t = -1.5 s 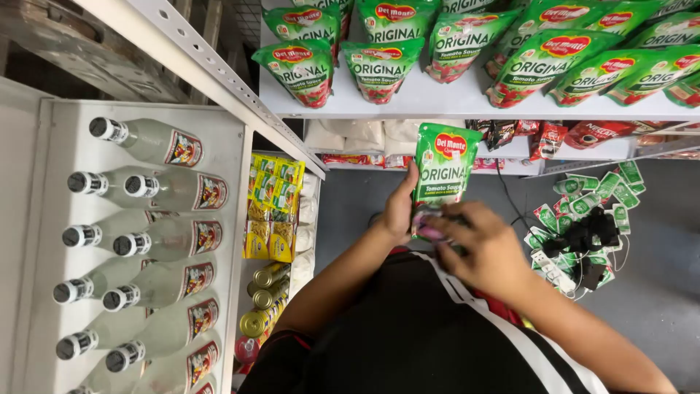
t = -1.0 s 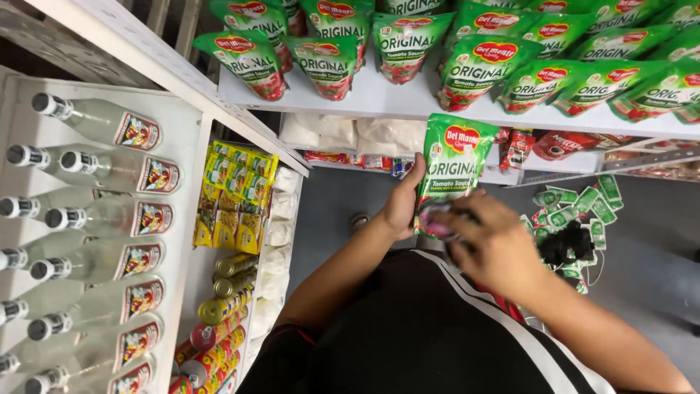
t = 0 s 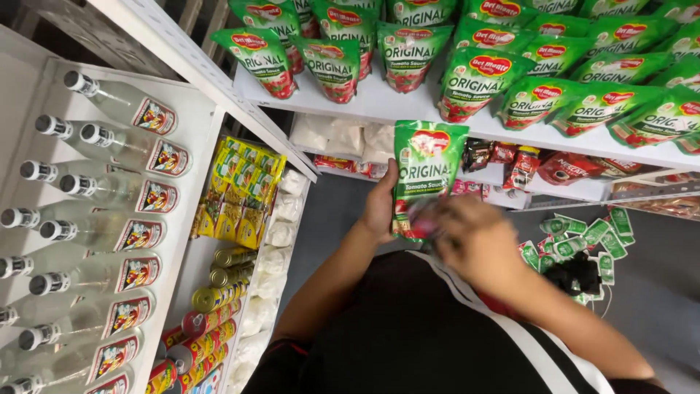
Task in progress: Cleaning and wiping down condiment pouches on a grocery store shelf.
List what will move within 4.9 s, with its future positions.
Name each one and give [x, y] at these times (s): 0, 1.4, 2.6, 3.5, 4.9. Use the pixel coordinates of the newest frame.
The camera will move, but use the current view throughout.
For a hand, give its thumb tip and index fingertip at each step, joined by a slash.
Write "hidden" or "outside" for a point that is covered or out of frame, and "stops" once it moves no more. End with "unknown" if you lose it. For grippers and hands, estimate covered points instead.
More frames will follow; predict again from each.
green Del Monte tomato sauce pouch: [425, 178] [428, 183] [406, 187] [417, 193] [410, 174]
multicolored wiping cloth: [429, 220] [404, 217] [433, 179] [427, 234] [398, 223]
left hand: [389, 167]/[424, 169] [389, 159]/[430, 176] [387, 172]/[422, 172] [400, 179]/[424, 186] [381, 161]/[417, 168]
right hand: [438, 237]/[432, 225] [409, 227]/[403, 216] [433, 194]/[429, 181] [429, 245]/[424, 232] [398, 235]/[393, 223]

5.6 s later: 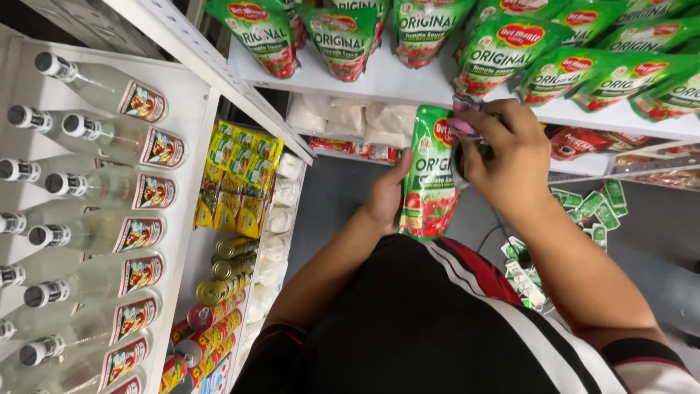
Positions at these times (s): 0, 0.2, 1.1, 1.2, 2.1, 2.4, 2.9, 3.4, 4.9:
green Del Monte tomato sauce pouch: [433, 173] [434, 161] [439, 173] [438, 170] [413, 165] [423, 180] [427, 176] [425, 177] [406, 152]
multicolored wiping cloth: [466, 129] [412, 217] [428, 186] [410, 227] [416, 227] [460, 136] [461, 142] [447, 138] [419, 199]
left hand: [404, 157]/[440, 158] [393, 144]/[436, 148] [403, 154]/[435, 159] [400, 150]/[435, 156] [373, 144]/[422, 143] [389, 160]/[428, 159] [394, 157]/[433, 157] [390, 159]/[430, 159] [400, 142]/[422, 134]
right hand: [465, 135]/[461, 117] [422, 232]/[416, 223] [434, 198]/[430, 187] [423, 240]/[411, 228] [421, 238]/[412, 229] [464, 146]/[461, 132] [463, 155]/[464, 139] [451, 149]/[449, 135] [421, 209]/[409, 192]

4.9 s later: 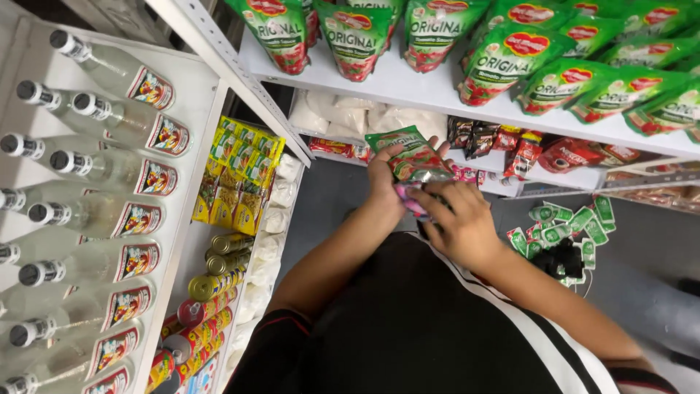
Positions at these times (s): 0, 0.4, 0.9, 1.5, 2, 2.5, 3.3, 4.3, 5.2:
green Del Monte tomato sauce pouch: [407, 155] [391, 143] [384, 146] [386, 143] [390, 138] [393, 137] [384, 139] [444, 161] [431, 178]
multicolored wiping cloth: [419, 200] [443, 200] [440, 193] [441, 186] [459, 161] [457, 176] [446, 185] [438, 204] [457, 151]
left hand: [402, 145]/[424, 138] [385, 143]/[406, 120] [385, 152]/[399, 125] [386, 146]/[400, 124] [388, 141]/[399, 121] [399, 155]/[411, 120] [386, 161]/[396, 115] [401, 136]/[463, 149] [395, 158]/[441, 151]
right hand: [419, 210]/[409, 193] [444, 213]/[436, 193] [432, 189]/[431, 175] [437, 181]/[438, 166] [451, 168]/[450, 150] [448, 174]/[452, 161] [435, 182]/[437, 176] [436, 221]/[422, 208] [465, 155]/[455, 141]

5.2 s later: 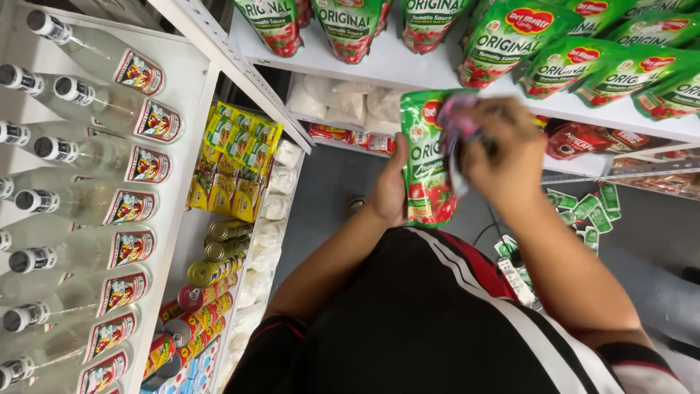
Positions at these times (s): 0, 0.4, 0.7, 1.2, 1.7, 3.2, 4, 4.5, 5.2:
green Del Monte tomato sauce pouch: [433, 158] [438, 155] [414, 124] [443, 154] [516, 162] [546, 185] [520, 163] [551, 187] [558, 197]
multicolored wiping cloth: [460, 128] [480, 125] [447, 209] [479, 198] [528, 209] [583, 171] [575, 225] [568, 239] [658, 182]
left hand: [396, 137]/[444, 130] [398, 140]/[447, 133] [369, 112]/[425, 97] [403, 137]/[445, 127] [482, 134]/[521, 143] [513, 163]/[548, 172] [477, 145]/[515, 143] [553, 168]/[538, 132] [543, 172]/[558, 184]
right hand: [469, 133]/[458, 118] [483, 121]/[479, 107] [444, 209]/[440, 193] [452, 210]/[469, 179] [521, 221]/[514, 203] [583, 194]/[567, 180] [580, 243]/[553, 241] [548, 211]/[551, 191] [642, 189]/[661, 165]

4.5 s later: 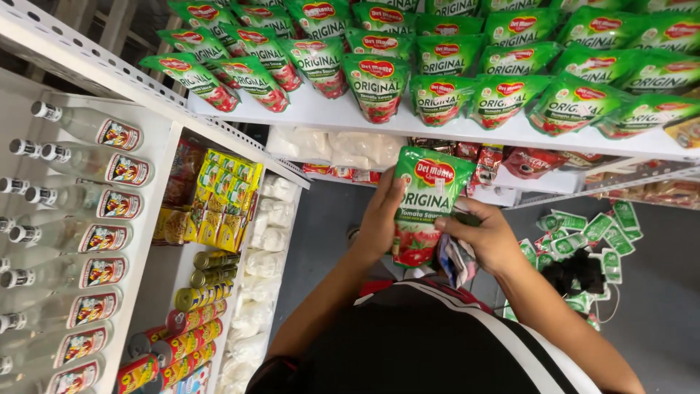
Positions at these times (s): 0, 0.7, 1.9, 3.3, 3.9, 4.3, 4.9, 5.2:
green Del Monte tomato sauce pouch: [425, 207] [440, 215] [410, 223] [400, 217] [378, 199] [367, 194] [365, 196] [360, 197]
multicolored wiping cloth: [458, 254] [492, 193] [422, 186] [423, 182] [400, 238] [404, 240] [411, 237] [419, 223]
left hand: [405, 190]/[400, 160] [422, 194]/[438, 203] [379, 178]/[414, 181] [361, 179]/[398, 188] [324, 181]/[361, 177] [317, 186]/[351, 177] [318, 187]/[348, 175] [316, 183]/[351, 169]
right hand: [436, 229]/[439, 211] [484, 201]/[489, 178] [429, 205]/[407, 187] [430, 199]/[416, 185] [406, 265]/[381, 257] [396, 272]/[373, 261] [416, 260]/[394, 251] [432, 241]/[408, 228]

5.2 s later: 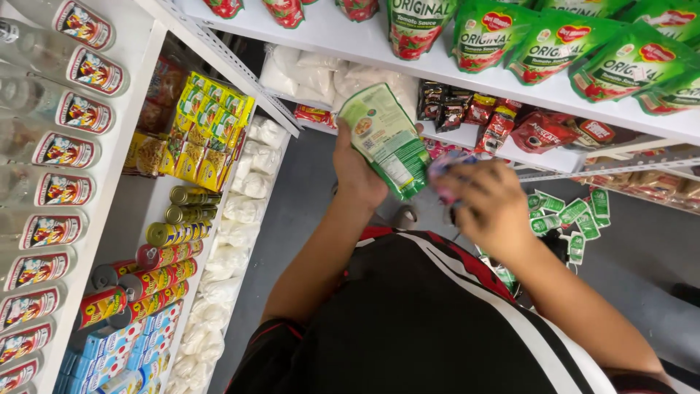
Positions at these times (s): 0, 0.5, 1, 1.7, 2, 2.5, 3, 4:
green Del Monte tomato sauce pouch: [384, 140] [394, 133] [387, 128] [384, 131] [385, 132] [381, 134] [403, 137] [437, 176]
multicolored wiping cloth: [450, 177] [438, 180] [432, 192] [454, 202] [466, 180] [461, 203] [503, 175] [433, 168]
left hand: [339, 117]/[379, 108] [394, 120]/[398, 115] [391, 117]/[407, 103] [390, 122]/[408, 102] [389, 123]/[411, 100] [390, 122]/[403, 109] [367, 120]/[402, 106] [390, 135]/[451, 151]
right hand: [460, 199]/[436, 181] [437, 191]/[427, 172] [433, 190]/[426, 177] [460, 169]/[457, 169] [445, 196]/[430, 182] [467, 164]/[464, 170] [493, 173]/[493, 157] [440, 187]/[405, 175]

